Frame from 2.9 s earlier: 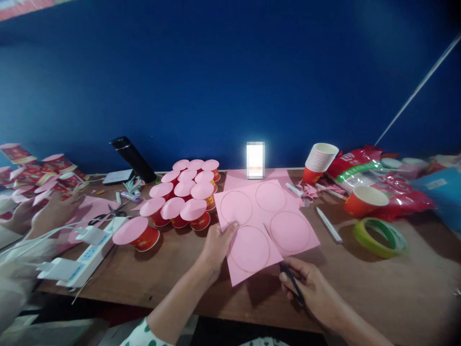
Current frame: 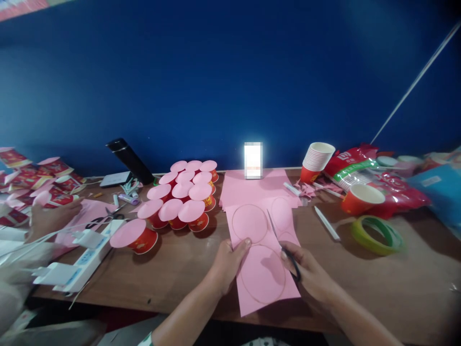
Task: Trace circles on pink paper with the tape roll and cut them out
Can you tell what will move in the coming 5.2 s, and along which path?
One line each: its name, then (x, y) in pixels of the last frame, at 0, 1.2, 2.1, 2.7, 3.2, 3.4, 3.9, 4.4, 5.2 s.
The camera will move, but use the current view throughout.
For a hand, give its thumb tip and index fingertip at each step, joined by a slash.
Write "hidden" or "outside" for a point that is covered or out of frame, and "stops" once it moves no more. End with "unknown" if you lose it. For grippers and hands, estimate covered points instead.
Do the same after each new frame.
black-handled scissors: (282, 248) (283, 241) (292, 225) (323, 212) (339, 231) (343, 236) (315, 241) (300, 237) (335, 257)
pink paper with traced circles: (258, 252) (262, 259) (260, 261) (265, 231) (280, 196) (277, 196) (271, 196) (246, 195) (230, 197)
left hand: (251, 240)/(255, 248) (257, 246)/(258, 255) (255, 249)/(255, 259) (264, 223)/(259, 231) (277, 190)/(273, 193) unknown
right hand: (278, 253)/(272, 250) (281, 247)/(286, 257) (288, 229)/(283, 227) (316, 219)/(310, 211) (332, 241)/(325, 227) (338, 246)/(331, 231) (320, 248)/(316, 241) (308, 243)/(303, 238) (336, 263)/(328, 248)

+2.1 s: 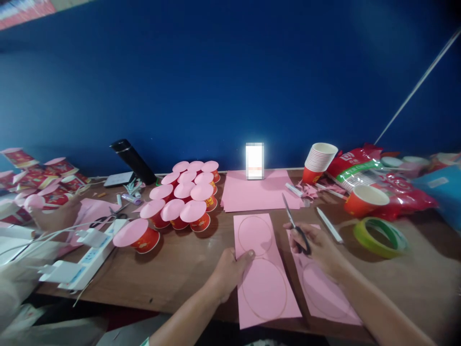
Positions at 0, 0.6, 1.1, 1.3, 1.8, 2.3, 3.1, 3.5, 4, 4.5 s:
black-handled scissors: (294, 226) (325, 214) (341, 233) (346, 237) (317, 243) (302, 238) (338, 259) (330, 251) (311, 211) (294, 202)
pink paper with traced circles: (261, 262) (266, 232) (282, 197) (279, 197) (272, 197) (247, 195) (231, 198) stops
pink paper strip with traced circles: (322, 279) (322, 279) (322, 279) (322, 279) (322, 279) (322, 279) (318, 270) (309, 276) (272, 207) (248, 194)
left hand: (256, 250)/(256, 260) (265, 224)/(260, 232) (278, 191)/(274, 194) unknown
right hand: (290, 230)/(285, 229) (318, 221)/(312, 212) (335, 243)/(327, 228) (341, 248)/(333, 233) (322, 250)/(318, 243) (309, 245)/(305, 240) (339, 265)/(330, 250) (324, 257)/(320, 246) (303, 218)/(306, 207) (287, 202)/(288, 198)

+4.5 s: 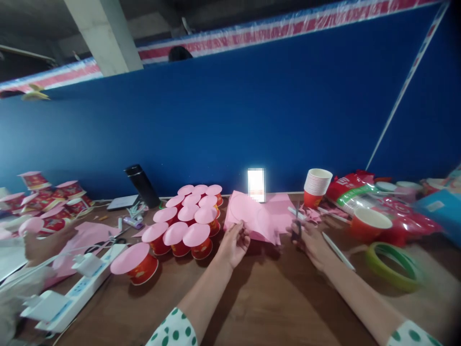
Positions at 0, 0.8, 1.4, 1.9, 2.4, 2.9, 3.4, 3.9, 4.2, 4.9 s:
black-handled scissors: (298, 225) (301, 225) (302, 222) (304, 219) (305, 220) (290, 251) (289, 257) stops
pink paper strip with traced circles: (252, 216) (270, 230) (273, 230) (271, 231) (272, 230) (249, 211) (254, 216) stops
left hand: (243, 221)/(241, 224) (247, 229)/(242, 232) (247, 236)/(246, 234) (253, 237)/(251, 233) (255, 235)/(249, 245) (238, 224)/(239, 230) (244, 227)/(243, 232) stops

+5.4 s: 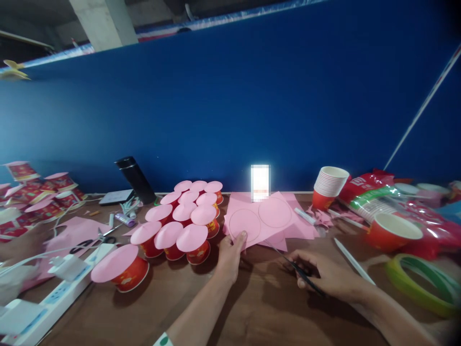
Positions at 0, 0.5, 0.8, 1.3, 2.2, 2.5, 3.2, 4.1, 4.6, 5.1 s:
black-handled scissors: (298, 269) (298, 269) (297, 268) (297, 267) (296, 260) (294, 257) (290, 260) stops
right hand: (299, 284)/(287, 269) (299, 284)/(288, 269) (298, 284)/(288, 270) (300, 284)/(288, 269) (297, 274)/(290, 263) (293, 272)/(289, 262) (288, 271)/(282, 261) stops

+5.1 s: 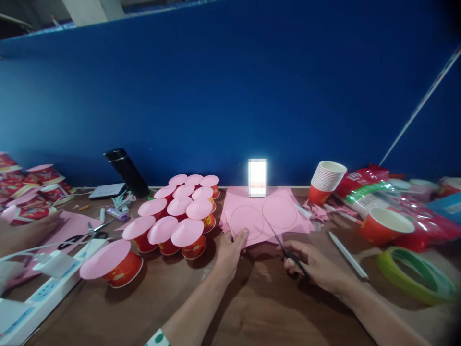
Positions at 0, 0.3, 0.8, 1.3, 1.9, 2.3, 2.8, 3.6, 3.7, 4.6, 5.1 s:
pink paper strip with traced circles: (263, 216) (263, 217) (263, 216) (262, 216) (262, 216) (262, 216) (262, 216) (268, 222) (268, 222) (260, 225) (257, 227)
left hand: (247, 229)/(247, 233) (247, 230)/(248, 233) (247, 229)/(248, 234) (247, 229)/(247, 236) (247, 229)/(247, 237) (247, 229)/(247, 236) (248, 230)/(248, 237) (255, 234)/(252, 245) stops
right hand: (284, 263)/(279, 253) (284, 261)/(279, 254) (283, 259)/(279, 254) (283, 258)/(279, 253) (282, 258)/(279, 253) (282, 259)/(278, 253) (282, 256)/(279, 253) stops

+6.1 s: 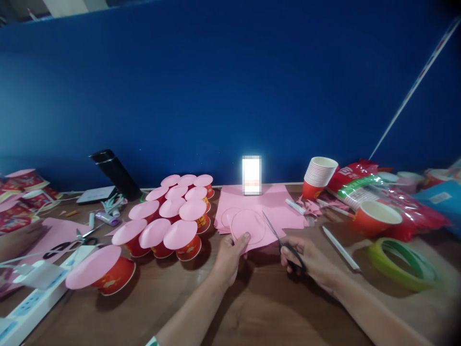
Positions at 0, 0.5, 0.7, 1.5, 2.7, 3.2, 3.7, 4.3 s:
left hand: (252, 233)/(250, 241) (252, 234)/(249, 241) (250, 234)/(248, 242) (250, 236)/(244, 249) (251, 238)/(242, 252) (255, 238)/(250, 249) (256, 237)/(252, 243) (254, 239)/(253, 243)
right hand: (279, 247)/(278, 250) (280, 246)/(283, 254) (282, 245)/(283, 254) (282, 245)/(280, 251) (287, 241)/(282, 252) (285, 242)/(280, 252) (283, 242)/(278, 248) (281, 245)/(281, 249)

